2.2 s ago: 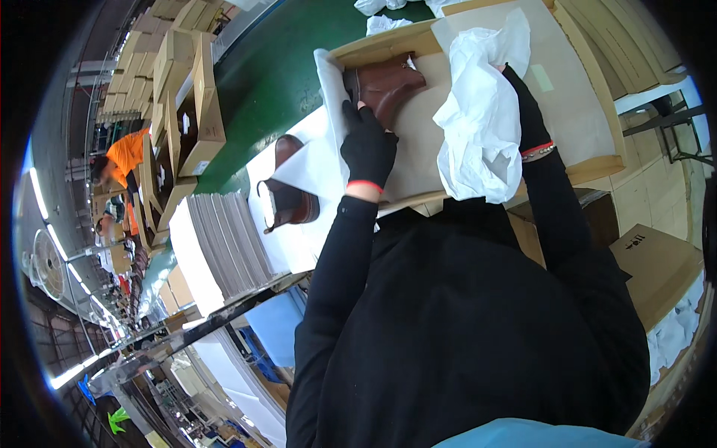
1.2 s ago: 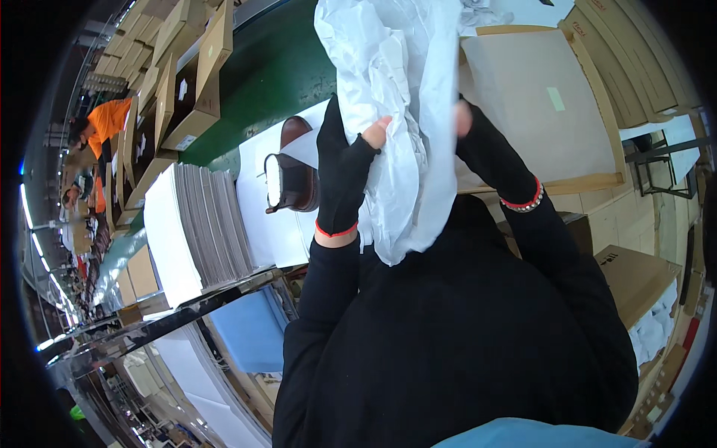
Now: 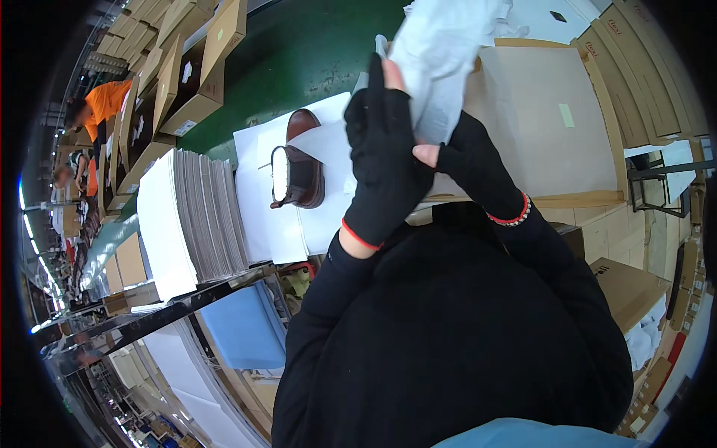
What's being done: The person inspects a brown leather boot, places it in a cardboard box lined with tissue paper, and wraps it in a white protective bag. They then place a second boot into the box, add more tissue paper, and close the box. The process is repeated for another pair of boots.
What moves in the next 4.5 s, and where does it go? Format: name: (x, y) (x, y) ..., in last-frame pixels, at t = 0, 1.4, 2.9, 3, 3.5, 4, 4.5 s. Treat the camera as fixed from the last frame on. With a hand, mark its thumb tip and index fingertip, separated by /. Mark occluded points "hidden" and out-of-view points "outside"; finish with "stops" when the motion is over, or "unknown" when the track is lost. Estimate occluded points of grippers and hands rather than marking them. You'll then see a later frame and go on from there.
white stuffing paper wad: (435, 67) (401, 149) (425, 208) (428, 214) (431, 176) (439, 172) (432, 172)
brown leather ankle boot: (435, 94) (435, 94) (435, 94) (435, 94) (435, 94) (413, 104) (426, 104)
translucent tissue lining paper: (521, 121) (521, 121) (521, 121) (521, 121) (521, 121) (521, 121) (491, 134)
left hand: (415, 135)/(392, 63) (386, 111)/(347, 70) (411, 234)/(402, 199) (413, 250)/(397, 186) (437, 212)/(412, 151) (413, 185)/(428, 156) (416, 171)/(403, 153)
right hand: (419, 145)/(410, 118) (424, 184)/(413, 156) (459, 126)/(420, 157) (451, 126)/(433, 176) (447, 131)/(429, 145) (434, 120)/(417, 89) (450, 113)/(458, 79)

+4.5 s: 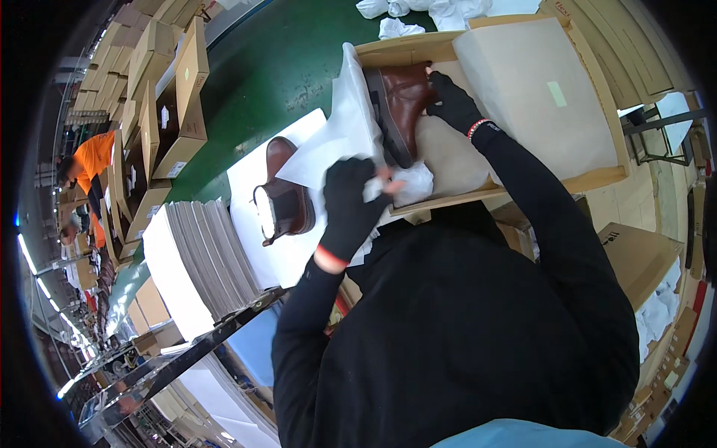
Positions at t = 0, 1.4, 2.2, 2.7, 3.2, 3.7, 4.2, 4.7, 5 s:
white card divider sheet: (174, 274) (174, 274) (174, 274) (170, 277) (157, 288) (161, 281) (169, 274) (166, 280) (166, 280)
translucent tissue lining paper: (454, 146) (442, 126) (465, 106) stops
left hand: (395, 185)/(378, 169) (453, 206)/(447, 182) (175, 269)/(167, 283) (169, 272)/(165, 287) (160, 291)/(161, 299) (159, 296)/(158, 300) (166, 282)/(164, 293) stops
right hand: (426, 108)/(427, 71) (474, 145)/(449, 90) (431, 199)/(415, 188) (425, 203)/(413, 192) (395, 143)/(401, 146) (390, 154)/(398, 154) stops

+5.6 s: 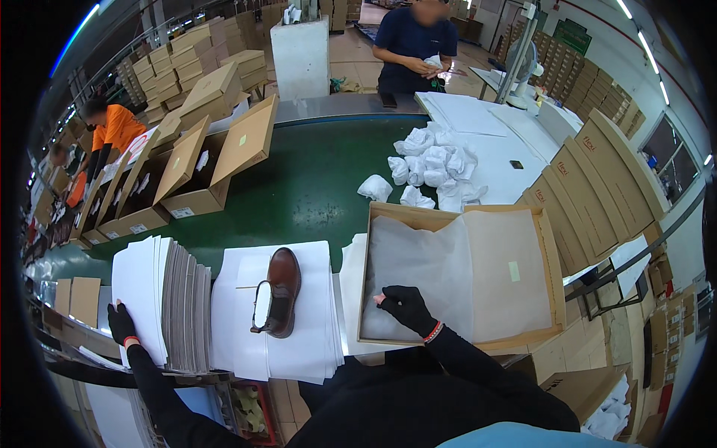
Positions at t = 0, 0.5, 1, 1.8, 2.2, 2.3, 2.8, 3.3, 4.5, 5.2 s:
white card divider sheet: (138, 298) (137, 301) (137, 300) (138, 298) (138, 298) (137, 298) (130, 298) (150, 234) (415, 287) (426, 293)
right hand: (379, 300)/(382, 300) (376, 300)/(383, 303) (376, 300)/(381, 303) (374, 302)/(382, 305) (373, 303)/(385, 306) (373, 303)/(385, 307) (371, 330)/(370, 317) (374, 352)/(363, 339) (497, 310)/(510, 280) (494, 206)/(535, 159)

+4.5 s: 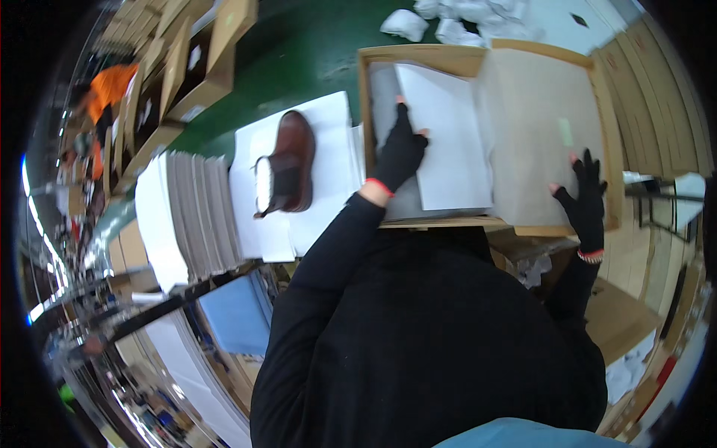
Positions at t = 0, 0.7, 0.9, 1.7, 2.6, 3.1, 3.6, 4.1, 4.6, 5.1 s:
brown leather ankle boot: (288, 168) (288, 168) (288, 168) (292, 161) (291, 163) (289, 165) (290, 162) (326, 109) (465, 158) (468, 162)
white card divider sheet: (446, 140) (448, 154) stops
brown cardboard shoe box: (484, 137) (484, 137) (484, 137) (484, 137) (484, 137) (484, 137) (484, 137) (493, 134) (480, 139) (467, 140)
left hand: (430, 136)/(401, 98) (254, 174)/(221, 162) (266, 178)/(229, 163) (293, 173)/(261, 146) (292, 172)/(261, 147) (291, 173)/(260, 147) (287, 175)/(258, 147) (282, 131)/(283, 105) (443, 167)/(428, 139) (443, 156)/(433, 139)

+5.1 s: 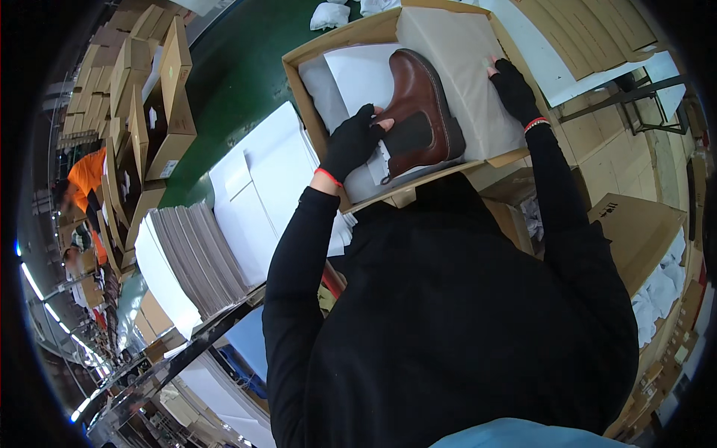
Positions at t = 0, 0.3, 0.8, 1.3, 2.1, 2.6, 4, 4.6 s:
white stuffing paper wad: (378, 6) (378, 6) (378, 6) (393, 13) (320, 220) (360, 92) hidden hidden
translucent tissue lining paper: (468, 84) (468, 84) (468, 84) (468, 84) (468, 84) (468, 84) (364, 96) (373, 97)
left hand: (392, 125)/(380, 113) (348, 128)/(339, 108) (293, 203)/(266, 193) (295, 201)/(268, 191) (310, 215)/(297, 175) (369, 111)/(344, 81) (195, 264)/(176, 258) (380, 210)/(382, 189)
right hand: (489, 71)/(493, 58) (494, 48)/(499, 33) outside (374, 5)/outside (339, 178)/(342, 177) (446, 87)/(444, 59) (336, 165)/(318, 151) (409, 163)/(400, 147)

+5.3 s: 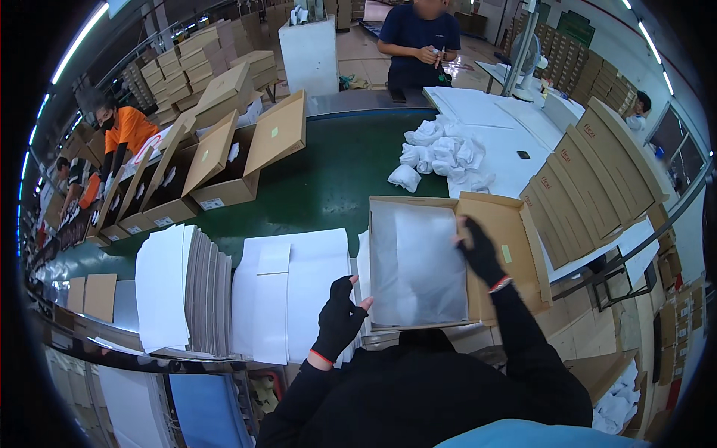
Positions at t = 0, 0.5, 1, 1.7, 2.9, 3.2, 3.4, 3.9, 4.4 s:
brown cardboard shoe box: (454, 261) (450, 261) (454, 259) (422, 260) (418, 264) (520, 229) (529, 226) (546, 228) (549, 226)
left hand: (371, 302)/(355, 276) (147, 324)/(133, 324) (172, 315)/(157, 303) (322, 280)/(315, 266) (371, 295)/(368, 277) (486, 268)/(473, 243) (503, 259)/(491, 234) (507, 239)/(514, 221) (465, 235)/(472, 211)
right hand: (456, 242)/(465, 219) (523, 267)/(541, 258) (551, 269)/(556, 258) (430, 316)/(417, 286) (461, 275)/(461, 257) (572, 230)/(573, 216) (526, 247)/(543, 225) (535, 249)/(551, 226) (544, 240)/(559, 222)

